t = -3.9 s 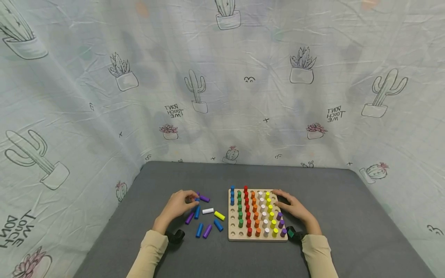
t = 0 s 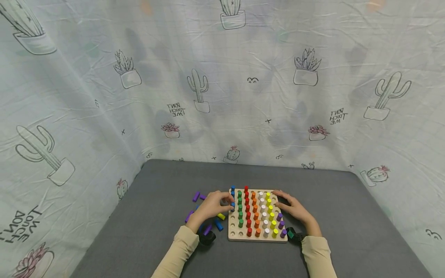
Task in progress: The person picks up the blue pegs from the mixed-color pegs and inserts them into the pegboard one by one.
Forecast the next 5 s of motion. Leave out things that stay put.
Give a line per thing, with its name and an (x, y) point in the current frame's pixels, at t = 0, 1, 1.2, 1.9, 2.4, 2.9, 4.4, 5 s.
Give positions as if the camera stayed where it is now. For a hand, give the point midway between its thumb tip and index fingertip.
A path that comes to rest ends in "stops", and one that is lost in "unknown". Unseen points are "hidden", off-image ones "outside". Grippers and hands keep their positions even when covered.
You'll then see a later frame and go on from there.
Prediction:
left hand: (231, 208) (231, 209) (230, 209) (223, 209) (216, 207) (209, 207) (197, 213) (199, 212)

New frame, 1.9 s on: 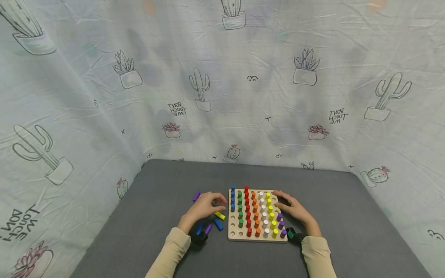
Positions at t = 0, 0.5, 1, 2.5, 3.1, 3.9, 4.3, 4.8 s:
blue wooden peg: hidden hidden hidden (198, 210) (199, 209) (201, 206) (202, 203) (206, 201)
left hand: (223, 208) (216, 206) (209, 206) (197, 212) (198, 211) (199, 208) (200, 205) (204, 204)

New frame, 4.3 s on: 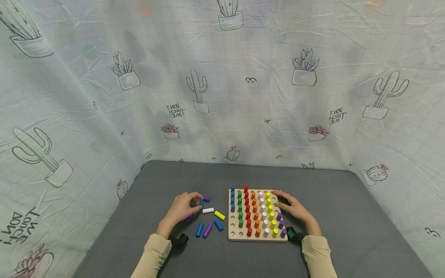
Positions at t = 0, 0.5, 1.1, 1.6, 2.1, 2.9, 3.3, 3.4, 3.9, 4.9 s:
blue wooden peg: (202, 203) (205, 201) (210, 201) (214, 201) (218, 202) (225, 206) (229, 209) (229, 209) (232, 213) (233, 214)
left hand: (200, 205) (203, 204) (208, 204) (212, 204) (216, 206) (223, 210) (227, 212) (228, 213) (231, 216) (232, 217)

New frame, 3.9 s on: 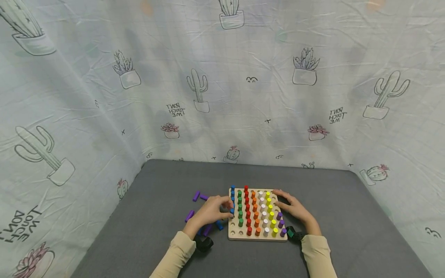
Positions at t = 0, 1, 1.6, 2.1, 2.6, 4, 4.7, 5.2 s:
left hand: (230, 215) (232, 216) (227, 215) (222, 214) (219, 219) (220, 230) (222, 226) (224, 224)

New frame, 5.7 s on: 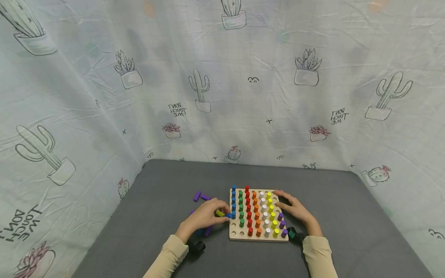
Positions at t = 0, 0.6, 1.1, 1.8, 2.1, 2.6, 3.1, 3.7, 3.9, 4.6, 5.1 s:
left hand: (227, 220) (231, 220) (232, 222) (232, 225) (233, 226) (232, 226) (230, 226) (225, 223) (223, 223) (214, 223) (208, 222)

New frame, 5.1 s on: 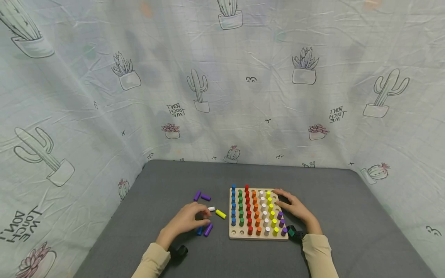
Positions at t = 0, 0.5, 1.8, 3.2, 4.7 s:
blue wooden peg: (200, 231) (200, 231) (200, 230) (220, 214) (231, 224)
left hand: (207, 222) (204, 225) (203, 227) (219, 216) (229, 228)

